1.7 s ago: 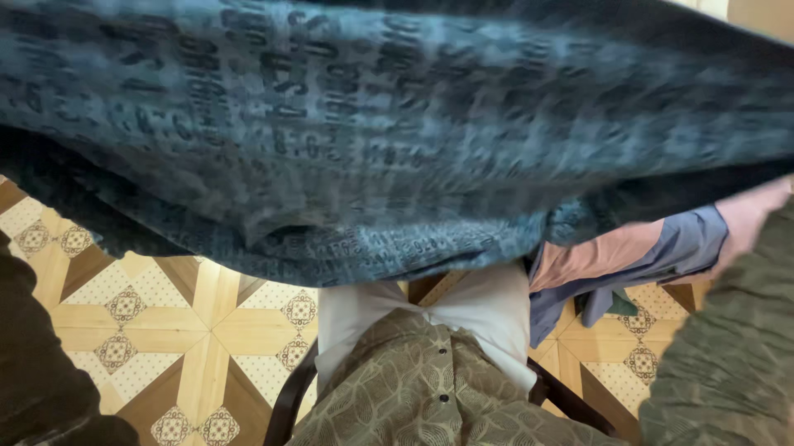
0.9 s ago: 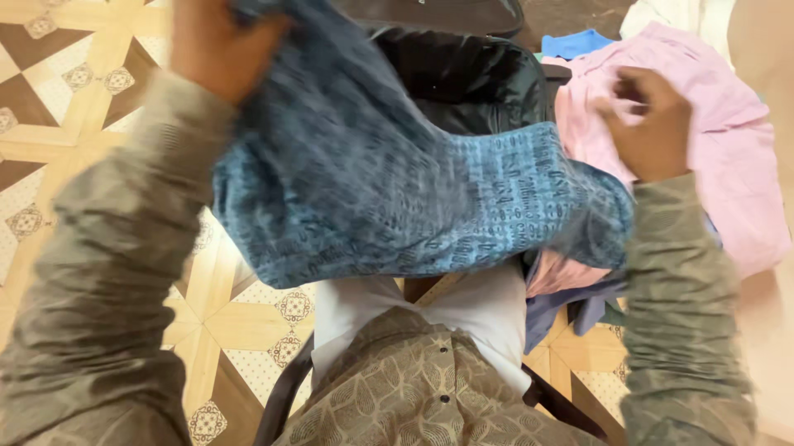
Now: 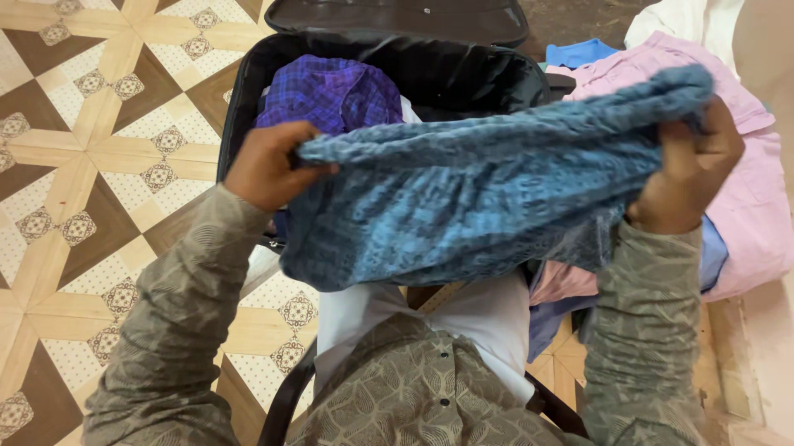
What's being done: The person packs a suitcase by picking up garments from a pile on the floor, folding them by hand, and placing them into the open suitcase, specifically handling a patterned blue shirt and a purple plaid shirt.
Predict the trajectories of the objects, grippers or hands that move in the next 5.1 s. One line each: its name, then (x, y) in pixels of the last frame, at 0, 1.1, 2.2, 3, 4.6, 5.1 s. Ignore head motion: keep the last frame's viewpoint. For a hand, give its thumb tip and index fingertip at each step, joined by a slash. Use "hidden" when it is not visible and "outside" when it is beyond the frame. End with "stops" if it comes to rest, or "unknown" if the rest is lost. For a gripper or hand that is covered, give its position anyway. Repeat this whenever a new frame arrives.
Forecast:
blue patterned shorts: (471, 192) (452, 234) (569, 209) (695, 357) (480, 147) (457, 237)
left hand: (333, 169)/(319, 152) (403, 122)/(417, 110) (521, 266)/(514, 205) (763, 357)/outside outside outside
right hand: (657, 115)/(653, 120) (352, 352)/(330, 325) (669, 151)/(672, 144) (773, 267)/(775, 261) outside outside

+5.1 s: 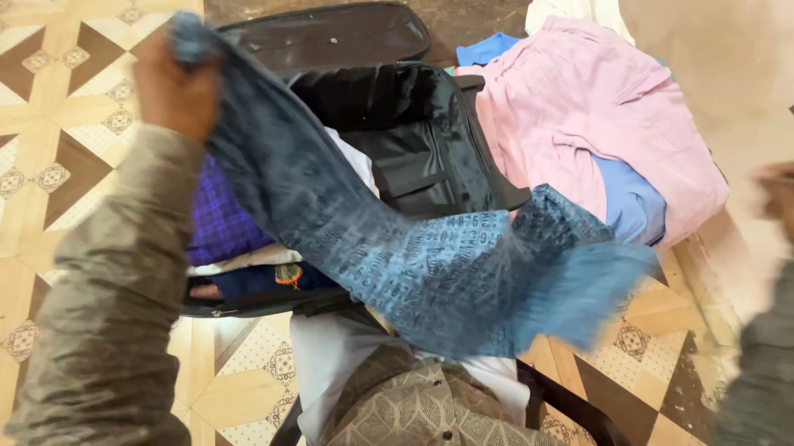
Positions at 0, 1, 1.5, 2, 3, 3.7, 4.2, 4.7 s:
blue patterned shorts: (416, 254) (460, 215) (624, 256) (629, 210) (587, 214) (727, 242) (589, 139) (608, 125)
left hand: (209, 57)/(204, 50) (370, 179)/(359, 159) (555, 315)/(576, 277) (504, 130)/(490, 127) (494, 190)/(488, 173) (682, 201)/(676, 183) (504, 111)/(505, 97) (509, 108)/(500, 105)
right hand: (746, 193)/(748, 172) (560, 144)/(552, 133) unknown

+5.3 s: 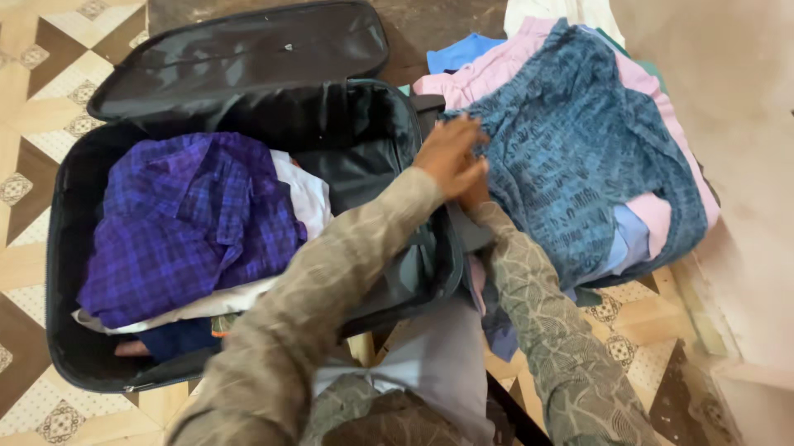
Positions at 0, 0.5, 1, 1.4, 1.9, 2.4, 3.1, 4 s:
blue patterned shorts: (577, 161) (567, 174) (550, 176) (549, 163) (557, 154) (556, 164) (544, 180) (549, 175)
left hand: (485, 170)/(480, 137) (426, 337)/(435, 276) (539, 316)/(547, 276) (529, 261)/(515, 218) stops
right hand: (445, 170)/(446, 144) (449, 206)/(450, 177) (656, 165)/(680, 157) (713, 156)/(705, 162) (692, 158)/(740, 144) (657, 185)/(662, 178) (692, 229)/(704, 229) (649, 240)/(667, 231)

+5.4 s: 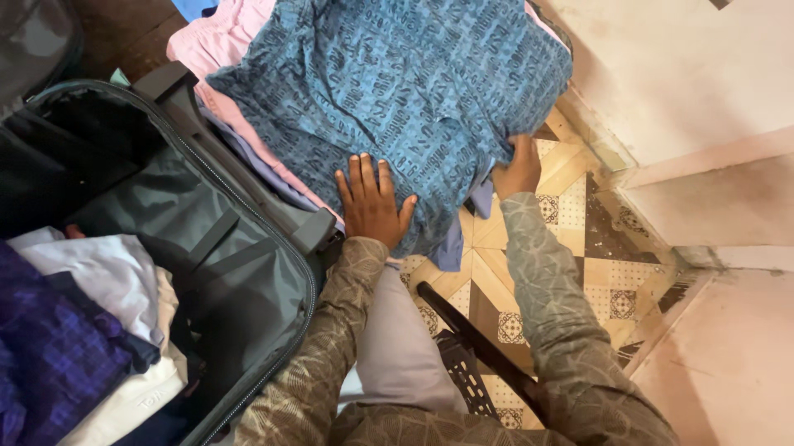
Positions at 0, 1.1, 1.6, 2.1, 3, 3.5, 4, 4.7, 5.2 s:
blue patterned shorts: (397, 99) (425, 99) (409, 88) (382, 60) stops
purple plaid shirt: (56, 347) (56, 347) (56, 347) (56, 347) (56, 347) outside (16, 320) outside outside
left hand: (415, 197)/(381, 162) (401, 241)/(392, 198) (405, 274)/(383, 227) (255, 407)/(243, 368) outside outside outside outside outside
right hand: (499, 156)/(509, 139) (393, 164)/(392, 124) (390, 167)/(389, 128) (382, 138)/(380, 114) (77, 300)/(91, 271) (58, 311)/(83, 289) (11, 303)/(17, 276) outside outside

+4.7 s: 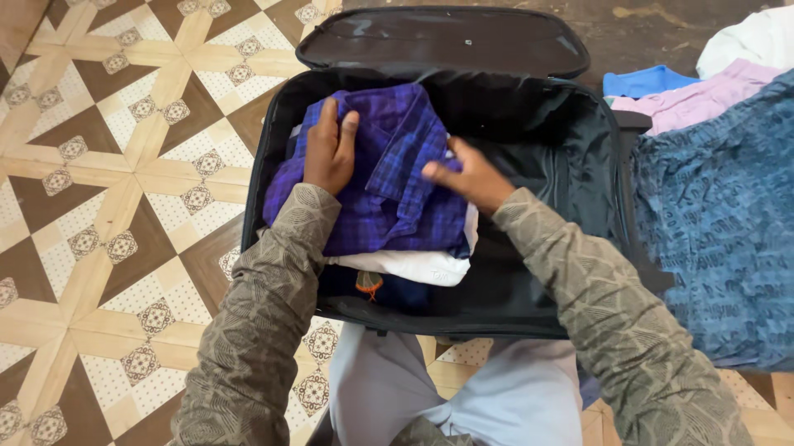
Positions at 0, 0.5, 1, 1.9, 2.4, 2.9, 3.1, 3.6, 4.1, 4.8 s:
purple plaid shirt: (370, 167) (389, 171) (537, 211) (462, 263) (467, 126) (461, 129) (456, 126) (454, 126) (484, 136) (503, 255)
left hand: (359, 113)/(347, 118) (370, 217)/(343, 180) (408, 251)/(393, 211) (253, 220)/(252, 210) (333, 12)/outside (431, 177)/(414, 168) (427, 167)/(427, 153) (460, 206)/(449, 174) (505, 197)/(492, 137) (343, 324)/(328, 223)
right hand: (431, 175)/(431, 166) (451, 184)/(442, 166) (694, 185)/(696, 181) (701, 280)/(694, 259) (621, 50)/(674, 6) (506, 204)/(547, 194) (505, 247)/(518, 208) (584, 134)/(573, 122) (632, 140)/(602, 119) (760, 393)/(759, 255)

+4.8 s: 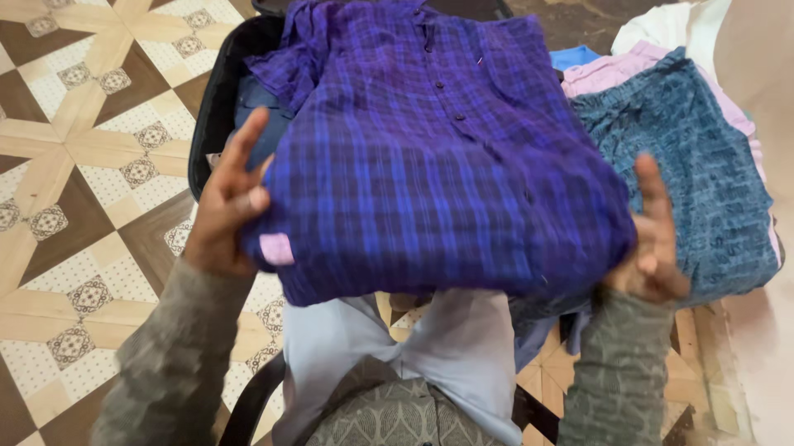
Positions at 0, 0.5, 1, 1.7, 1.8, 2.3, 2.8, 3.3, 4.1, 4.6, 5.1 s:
purple plaid shirt: (434, 161) (399, 160) (399, 160) (409, 147) (409, 151) (405, 154) (401, 153) (400, 150) (410, 150) stops
left hand: (277, 197)/(269, 118) (227, 266)/(196, 237) (419, 157)/(418, 140) (402, 81)/(404, 66) (402, 78)/(401, 66) (414, 76)/(409, 83) (399, 102)/(398, 108) (402, 96)/(400, 103) (394, 85)/(400, 75) (391, 82)/(396, 77) (425, 106)/(403, 97)
right hand: (635, 267)/(643, 161) (539, 271)/(538, 261) (433, 173)/(442, 175) (413, 80)/(425, 81) (419, 85)/(426, 86) (431, 77)/(430, 90) (407, 99)/(414, 105) (408, 95)/(415, 89) (444, 74)/(449, 80) (405, 126)/(423, 126) (425, 102)/(424, 103)

